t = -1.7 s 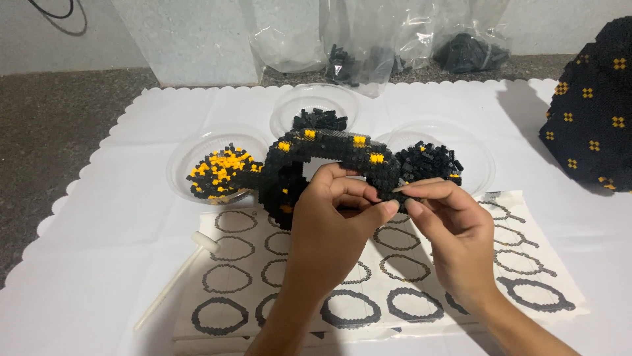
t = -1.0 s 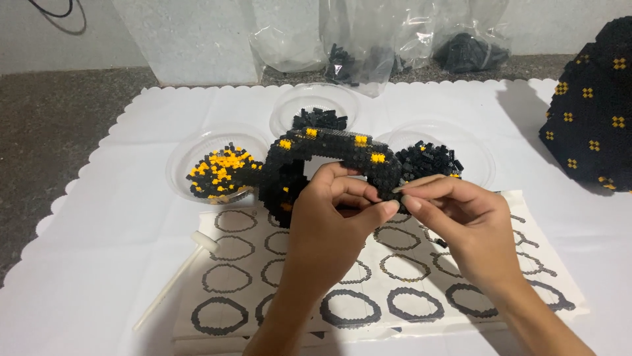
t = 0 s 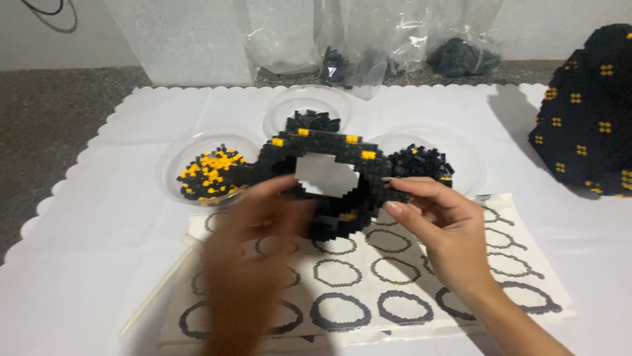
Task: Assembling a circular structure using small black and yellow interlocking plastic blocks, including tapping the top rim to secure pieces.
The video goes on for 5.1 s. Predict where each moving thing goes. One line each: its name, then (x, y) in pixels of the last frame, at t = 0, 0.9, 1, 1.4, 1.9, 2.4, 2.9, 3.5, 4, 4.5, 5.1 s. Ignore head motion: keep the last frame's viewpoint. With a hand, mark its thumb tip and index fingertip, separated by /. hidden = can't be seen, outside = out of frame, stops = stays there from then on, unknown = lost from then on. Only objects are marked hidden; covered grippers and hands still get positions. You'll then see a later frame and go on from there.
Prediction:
small white plastic mallet: (166, 279) (345, 228) (368, 216) (370, 212) (370, 217) (366, 207) (368, 214) (297, 184) (157, 254) (140, 274) (140, 274)
left hand: (302, 211)/(297, 182) (315, 255)/(339, 216) (331, 239)/(357, 208) (336, 242)/(358, 200) (335, 244)/(360, 204) (343, 231)/(357, 193) (339, 242)/(356, 202) (264, 226)/(285, 185) (147, 265)/(148, 243) (234, 139)/(249, 122) (269, 176)/(262, 149)
right hand: (391, 209)/(395, 186) (391, 212)/(397, 178) (392, 212)/(397, 177) (393, 208)/(397, 177) (393, 212)/(396, 175) (389, 209)/(393, 177) (389, 211)/(392, 182) (389, 212)/(391, 185) (391, 196)/(396, 167) (391, 199)/(396, 175) (391, 197)/(401, 164)

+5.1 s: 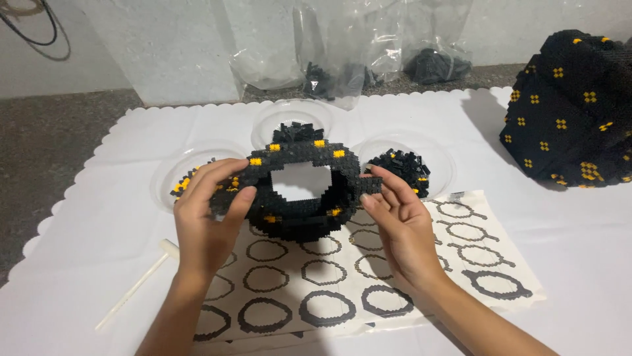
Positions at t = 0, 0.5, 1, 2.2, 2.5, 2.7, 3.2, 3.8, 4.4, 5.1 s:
tiny black block: hidden hidden hidden (390, 181) (391, 167) (397, 166) (385, 182) stops
right hand: (366, 198)/(374, 168) (410, 172)/(409, 159) (413, 191)/(408, 169) (398, 185)/(394, 179) (400, 169)/(393, 164) (407, 172)/(400, 163) (392, 187)/(391, 182) (396, 188)/(401, 176) stops

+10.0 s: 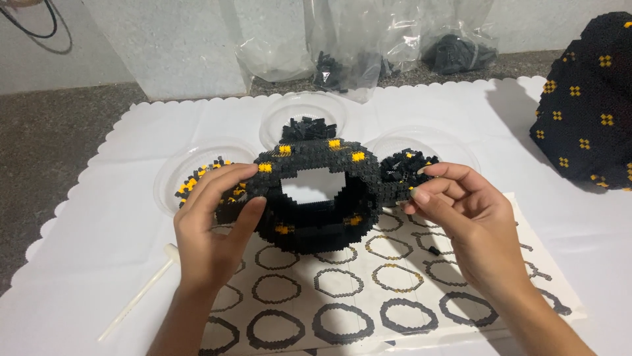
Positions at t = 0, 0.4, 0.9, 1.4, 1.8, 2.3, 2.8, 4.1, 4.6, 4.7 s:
left hand: (257, 196)/(254, 173) (257, 196)/(254, 172) (257, 196)/(254, 173) (257, 197)/(254, 173) (256, 197)/(253, 174) (354, 225)/(329, 161) (396, 226)/(392, 211) (404, 220)/(399, 200) stops
right hand: (421, 196)/(425, 174) (422, 194)/(427, 174) (423, 196)/(425, 176) (421, 195)/(424, 176) (421, 203)/(423, 180) (424, 216)/(427, 192) (424, 216)/(432, 194) (422, 216)/(428, 184) (423, 214)/(425, 181) (422, 213)/(426, 180)

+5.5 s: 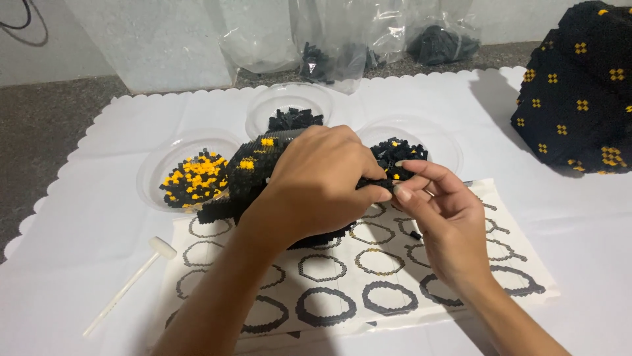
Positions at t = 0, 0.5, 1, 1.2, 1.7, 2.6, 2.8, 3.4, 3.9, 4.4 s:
small white plastic mallet: (131, 282) (131, 282) (127, 279) (105, 292) (355, 244) (350, 249) (348, 249) (337, 252) (351, 247) (352, 250)
left hand: (390, 191)/(364, 200) (350, 151)/(361, 114) (95, 316)/(85, 293) (92, 333)/(75, 327) (342, 289)/(340, 278) (340, 291)/(335, 279) (332, 294)/(333, 279) (330, 293)/(323, 276) (332, 295)/(331, 281) (330, 296)/(330, 282)
right hand: (402, 193)/(405, 165) (367, 192)/(366, 169) (363, 190)/(365, 165) (364, 195)/(364, 172) (369, 203)/(365, 172) (370, 200)/(365, 175) (369, 203)/(365, 173) stops

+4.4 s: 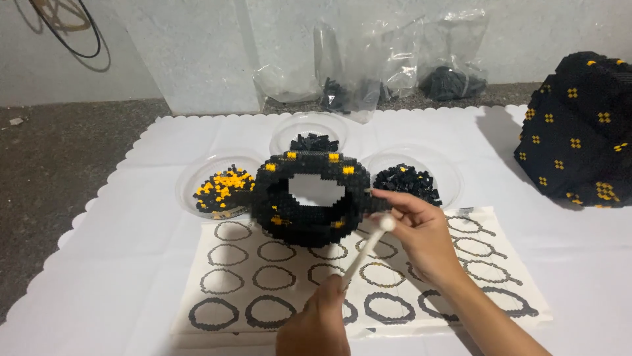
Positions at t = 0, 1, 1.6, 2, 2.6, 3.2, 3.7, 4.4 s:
small white plastic mallet: (359, 259) (218, 242) (215, 278) stops
left hand: (338, 297)/(338, 285) (190, 276)/(206, 267) (342, 218)/(338, 196) (355, 206)/(340, 189) (363, 185)/(343, 169) (360, 196)/(344, 179) stops
right hand: (376, 220)/(374, 191) (382, 209)/(373, 187) (389, 214)/(378, 197) (385, 216)/(376, 198) (393, 197)/(393, 178) (389, 197)/(382, 181) (389, 200)/(380, 188) (390, 197)/(383, 182)

